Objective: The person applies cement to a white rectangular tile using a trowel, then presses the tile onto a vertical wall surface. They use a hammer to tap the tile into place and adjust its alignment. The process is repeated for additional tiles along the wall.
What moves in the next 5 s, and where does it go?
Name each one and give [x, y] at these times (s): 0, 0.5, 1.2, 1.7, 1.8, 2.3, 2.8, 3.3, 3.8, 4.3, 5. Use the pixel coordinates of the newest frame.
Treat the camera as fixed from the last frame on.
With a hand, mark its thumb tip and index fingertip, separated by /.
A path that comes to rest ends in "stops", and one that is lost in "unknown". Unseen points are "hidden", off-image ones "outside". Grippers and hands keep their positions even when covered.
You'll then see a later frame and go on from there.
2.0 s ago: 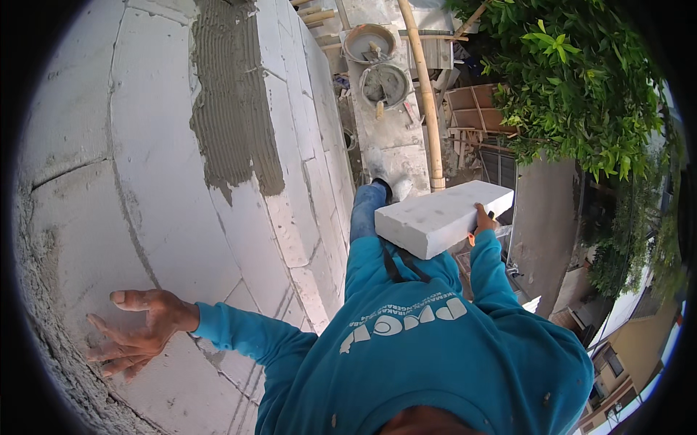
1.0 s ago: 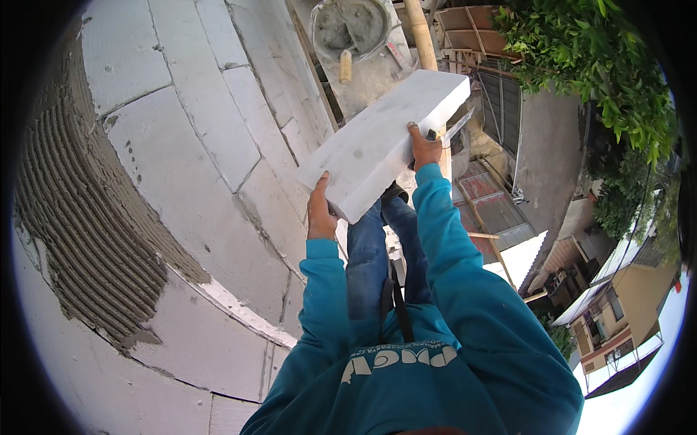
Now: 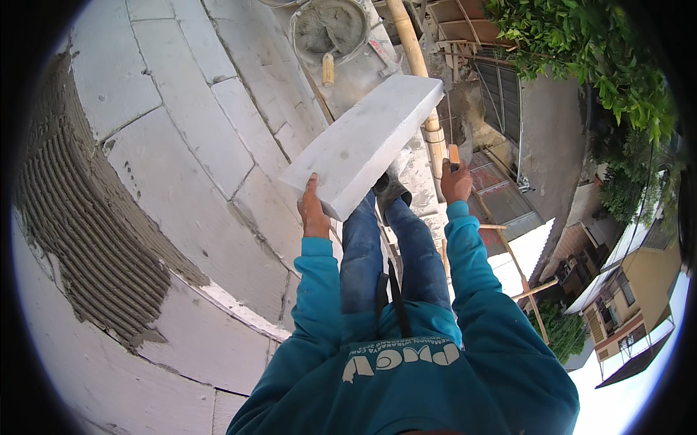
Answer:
white rectangular block tile: [364, 142] [361, 149] [380, 143] [380, 143] [378, 143] [362, 145] [363, 105] [357, 100] [351, 106] stops
hand saw: [452, 141] [400, 160] [451, 221] [408, 227] [422, 216] hidden hidden hidden hidden hidden hidden
rectangular notched trowel: outside outside outside outside outside outside outside outside outside outside [391, 103]
left hand: [315, 174]/[315, 180] [315, 168]/[288, 185] [277, 167]/[277, 164] [273, 177]/[271, 175] [274, 179]/[272, 176] [288, 199]/[285, 194] [318, 163]/[309, 160] [311, 147]/[307, 143] stops
right hand: [445, 162]/[452, 164] [448, 226]/[446, 219] [432, 230]/[436, 233] [392, 237]/[395, 235] [402, 218]/[404, 216] [401, 123]/[411, 135] [413, 76]/[421, 77] [407, 31]/[416, 25] outside outside [436, 101]/[422, 78]

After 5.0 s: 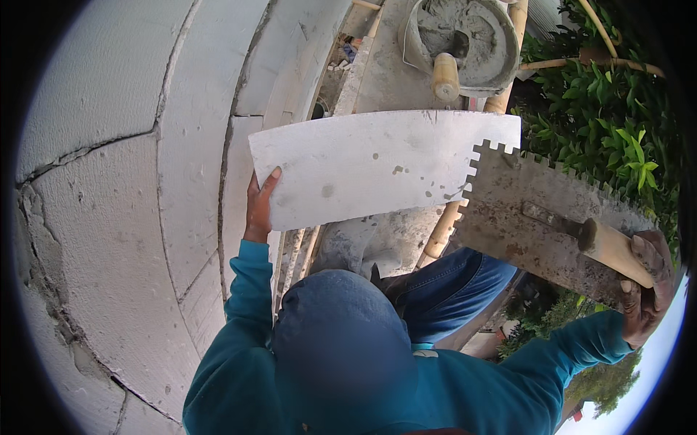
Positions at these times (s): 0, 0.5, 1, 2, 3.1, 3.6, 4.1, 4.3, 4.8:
rectangular notched trowel: [555, 228] [604, 95] outside outside hidden hidden hidden hidden hidden
pointed trowel with wooden handle: [449, 60] [449, 60] [449, 60] [446, 63] [511, 53] [483, 73] [497, 61] [491, 63] [482, 65]
left hand: [277, 172]/[276, 160] [275, 170]/[276, 160] [270, 171]/[266, 162] [275, 174]/[254, 161] [424, 61]/[404, 38] [419, 64]/[393, 38] [254, 151]/[230, 135] [328, 137]/[287, 96] [416, 62]/[395, 28]
right hand: [623, 279]/[638, 233] [635, 118]/[643, 100] outside [437, 104]/[442, 76] [535, 80]/[541, 69] [506, 107]/[508, 111] [514, 108]/[515, 112] [512, 107]/[521, 101] [505, 89]/[512, 75]

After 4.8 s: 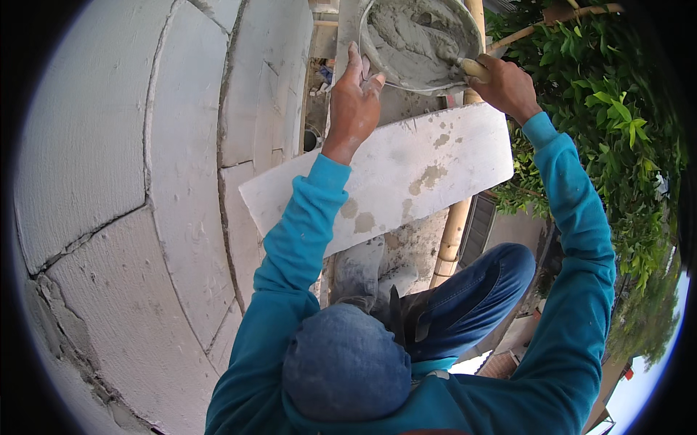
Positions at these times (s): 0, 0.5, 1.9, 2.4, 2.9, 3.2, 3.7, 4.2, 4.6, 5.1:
pointed trowel with wooden handle: [449, 59] [489, 54] [372, 216] [475, 191] [477, 38] [453, 62] [527, 122] [504, 178] [421, 190] [428, 215]
left hand: [380, 76]/[352, 47] [314, 108]/[284, 86] [249, 243]/[265, 228] [253, 237]/[266, 221] [254, 235]/[264, 222] [255, 234]/[263, 222] [252, 235]/[261, 223] [245, 235]/[255, 230] [248, 235]/[257, 227] [249, 236]/[244, 232]
right hand: [476, 78]/[480, 61] [523, 103]/[524, 96] [419, 256]/[423, 237] [477, 230]/[485, 228] [512, 74]/[515, 55] [483, 79]/[488, 77] [547, 182]/[551, 167] [517, 216]/[512, 225] [452, 234]/[453, 238] [461, 261]/[473, 251]

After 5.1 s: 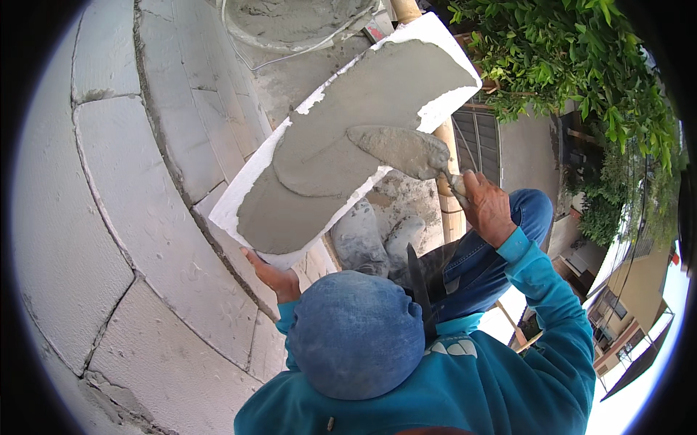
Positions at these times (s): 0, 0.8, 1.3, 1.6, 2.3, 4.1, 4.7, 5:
white rectangular block tile: [342, 137] [342, 136] [342, 135] [343, 135] [345, 143] [339, 153] [322, 157] [324, 160]
pointed trowel with wooden handle: [416, 156] [436, 94] [468, 101] [441, 127] [381, 183] [385, 150] [318, 208] [338, 212]
right hand: [459, 196]/[467, 182] [471, 148]/[483, 135] [490, 145]/[494, 134] [462, 175]/[462, 167] [419, 226]/[427, 209] [419, 194]/[422, 181] [362, 229]/[353, 206] [400, 221]/[375, 199]

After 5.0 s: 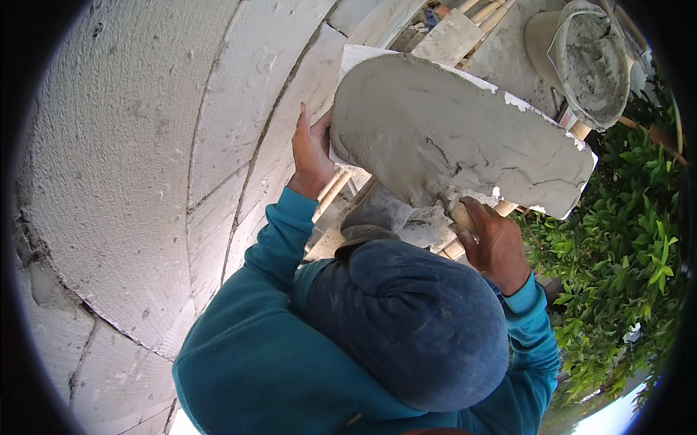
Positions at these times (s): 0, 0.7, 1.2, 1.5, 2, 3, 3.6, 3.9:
pointed trowel with wooden handle: [408, 169] [429, 198] [535, 227] [521, 205] [573, 205] [629, 211] [620, 122] [620, 122]
left hand: [303, 107]/[346, 107] [296, 107]/[332, 110] [298, 100]/[326, 103] [298, 100]/[323, 104] [295, 101]/[319, 103] [299, 102]/[330, 103] [315, 108]/[339, 98] [308, 112]/[334, 106]
right hand: [464, 234]/[470, 202] [440, 273]/[458, 239] [509, 275]/[527, 264] [503, 269]/[522, 254] [552, 241]/[556, 238] [606, 255]/[604, 242] unknown

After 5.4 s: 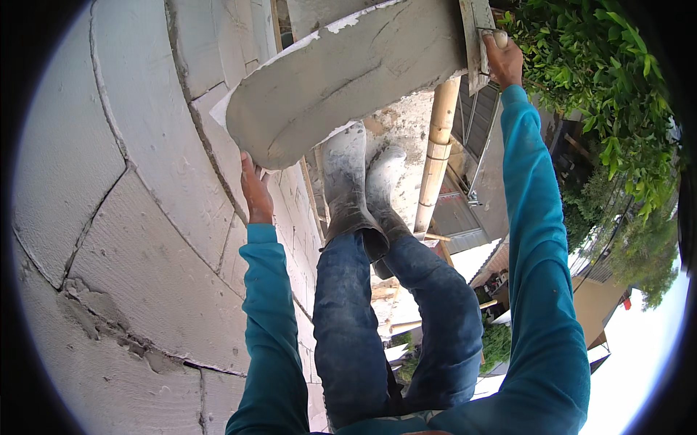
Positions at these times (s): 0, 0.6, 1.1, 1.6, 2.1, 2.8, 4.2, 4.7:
rectangular notched trowel: [479, 35] [299, 121] [265, 149] [282, 134] [297, 120] [448, 41] [389, 66] [287, 115]
left hand: [241, 155]/[246, 151] [232, 156]/[256, 150] [226, 168]/[260, 148] [245, 200]/[270, 178] [283, 255]/[305, 235] [273, 240]/[295, 226] [231, 177]/[256, 165] [238, 150]/[250, 136]
right hand: [486, 37]/[491, 41] [315, 130]/[322, 117] [281, 151]/[290, 139] [294, 126]/[271, 129] [272, 117]/[267, 109] [443, 32]/[439, 25] [398, 70]/[415, 62] [308, 121]/[327, 105]

